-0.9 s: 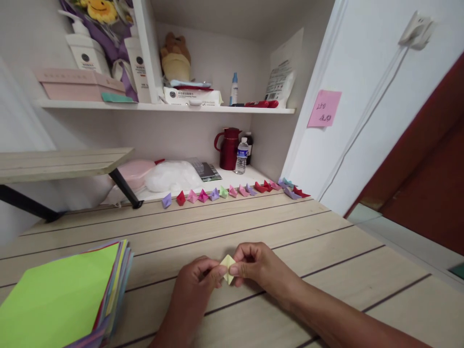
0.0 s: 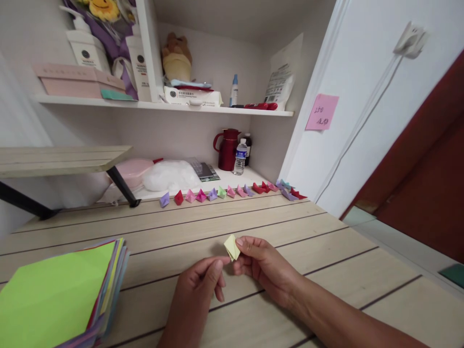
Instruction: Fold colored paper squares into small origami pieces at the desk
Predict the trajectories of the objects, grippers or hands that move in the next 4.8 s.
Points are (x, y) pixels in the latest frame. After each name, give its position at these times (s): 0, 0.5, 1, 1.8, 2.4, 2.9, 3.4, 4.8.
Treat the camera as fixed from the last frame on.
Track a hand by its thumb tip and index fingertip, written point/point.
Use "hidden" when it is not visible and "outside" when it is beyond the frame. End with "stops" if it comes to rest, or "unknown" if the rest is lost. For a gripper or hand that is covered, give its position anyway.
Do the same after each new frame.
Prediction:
small pale yellow origami paper: (231, 247) (230, 249) (222, 261) (221, 254) (221, 255) (223, 257) (228, 256) (226, 269)
left hand: (225, 260)/(229, 262) (226, 260)/(229, 267) (216, 252)/(211, 297) (217, 253)/(209, 289) (214, 254)/(209, 296) (215, 252)/(212, 293) (226, 260)/(223, 294) (221, 271)/(223, 273)
right hand: (236, 239)/(234, 251) (236, 240)/(235, 253) (230, 257)/(226, 262) (230, 255)/(227, 253) (224, 282)/(223, 237) (225, 279)/(219, 246) (226, 261)/(231, 264) (230, 267)/(223, 261)

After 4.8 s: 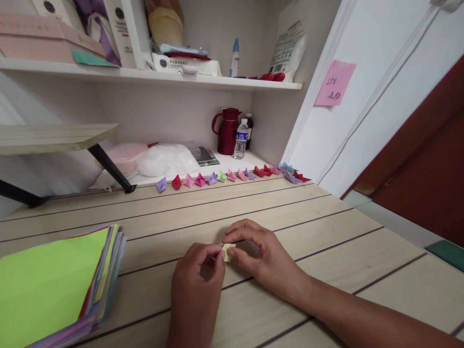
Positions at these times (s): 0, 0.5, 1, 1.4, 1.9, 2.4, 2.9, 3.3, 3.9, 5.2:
left hand: (222, 255)/(224, 256) (219, 253)/(224, 249) (218, 252)/(225, 251) (220, 253)/(224, 254) (210, 248)/(212, 247) (220, 253)/(225, 250) (219, 253)/(223, 256) (219, 254)/(224, 258) (216, 253)/(221, 255) (214, 254)/(214, 255)
right hand: (232, 251)/(224, 245) (230, 251)/(227, 252) (231, 253)/(229, 255) (229, 253)/(229, 259) (231, 249)/(229, 254) (233, 252)/(228, 253) (232, 254)/(228, 256) (233, 253)/(229, 259) (232, 248)/(229, 257) (231, 245)/(231, 250)

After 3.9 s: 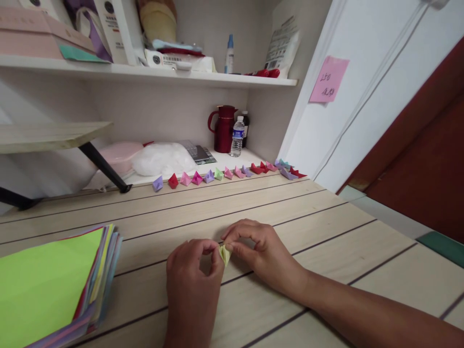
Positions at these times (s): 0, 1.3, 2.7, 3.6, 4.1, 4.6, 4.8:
left hand: (213, 250)/(218, 252) (211, 250)/(211, 251) (220, 252)/(220, 243) (218, 250)/(221, 252) (219, 253)/(222, 254) (214, 256)/(219, 259) (213, 256)/(216, 260)
right hand: (229, 244)/(226, 253) (227, 241)/(228, 246) (226, 239)/(229, 245) (223, 252)/(222, 247) (222, 254)/(222, 248) (223, 255)/(223, 252) (222, 258)/(222, 253)

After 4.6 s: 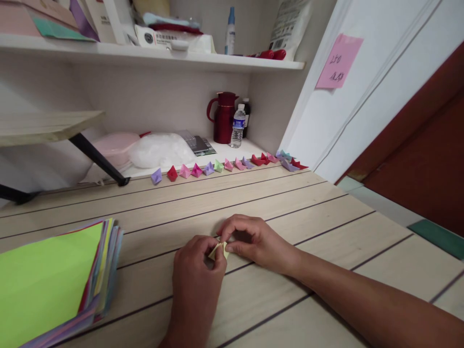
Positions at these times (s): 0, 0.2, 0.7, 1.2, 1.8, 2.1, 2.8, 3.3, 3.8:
left hand: (215, 249)/(219, 252) (214, 249)/(217, 252) (214, 248)/(220, 251) (213, 247)/(219, 251) (214, 247)/(220, 249) (216, 248)/(220, 250) (213, 256)/(218, 253) (212, 255)/(212, 245) (208, 259)/(209, 253)
right hand: (224, 248)/(223, 246) (223, 251)/(222, 246) (222, 251)/(221, 241) (224, 246)/(225, 247) (228, 250)/(235, 248) (234, 248)/(224, 245) (229, 252)/(220, 246) (227, 249)/(220, 249) (226, 250)/(224, 252)

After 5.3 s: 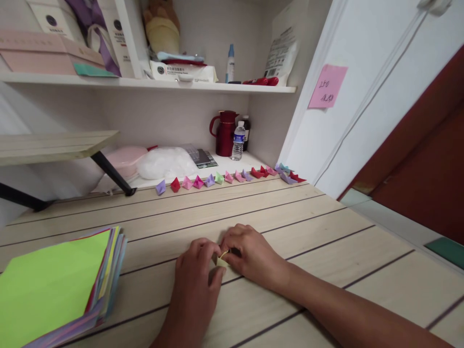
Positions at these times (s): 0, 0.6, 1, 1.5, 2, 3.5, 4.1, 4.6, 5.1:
right hand: (224, 255)/(222, 260) (239, 274)/(222, 253) (235, 268)/(227, 254) (234, 260)/(232, 257) (232, 258)/(231, 257) (232, 259)/(223, 259) (226, 259)/(221, 261) (223, 262)/(224, 260) (226, 258)/(221, 245)

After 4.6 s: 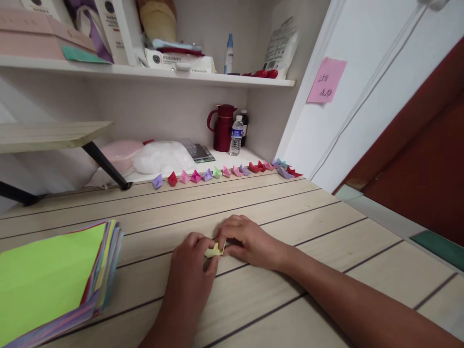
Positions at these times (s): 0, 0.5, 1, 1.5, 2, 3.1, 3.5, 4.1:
small pale yellow origami paper: (215, 250) (218, 246) (214, 249) (216, 248) (216, 243) (221, 252) (223, 256) outside
left hand: (210, 257)/(216, 251) (210, 255)/(218, 249) (210, 252)/(209, 236) (209, 251)/(214, 252) (212, 245)/(214, 247) (206, 248)/(207, 255) (197, 246)/(208, 235) outside
right hand: (221, 253)/(222, 251) (224, 250)/(219, 237) (217, 249)/(207, 237) (218, 250)/(211, 234) (222, 244)/(223, 242) (229, 250)/(231, 251) (234, 254)/(239, 255) outside

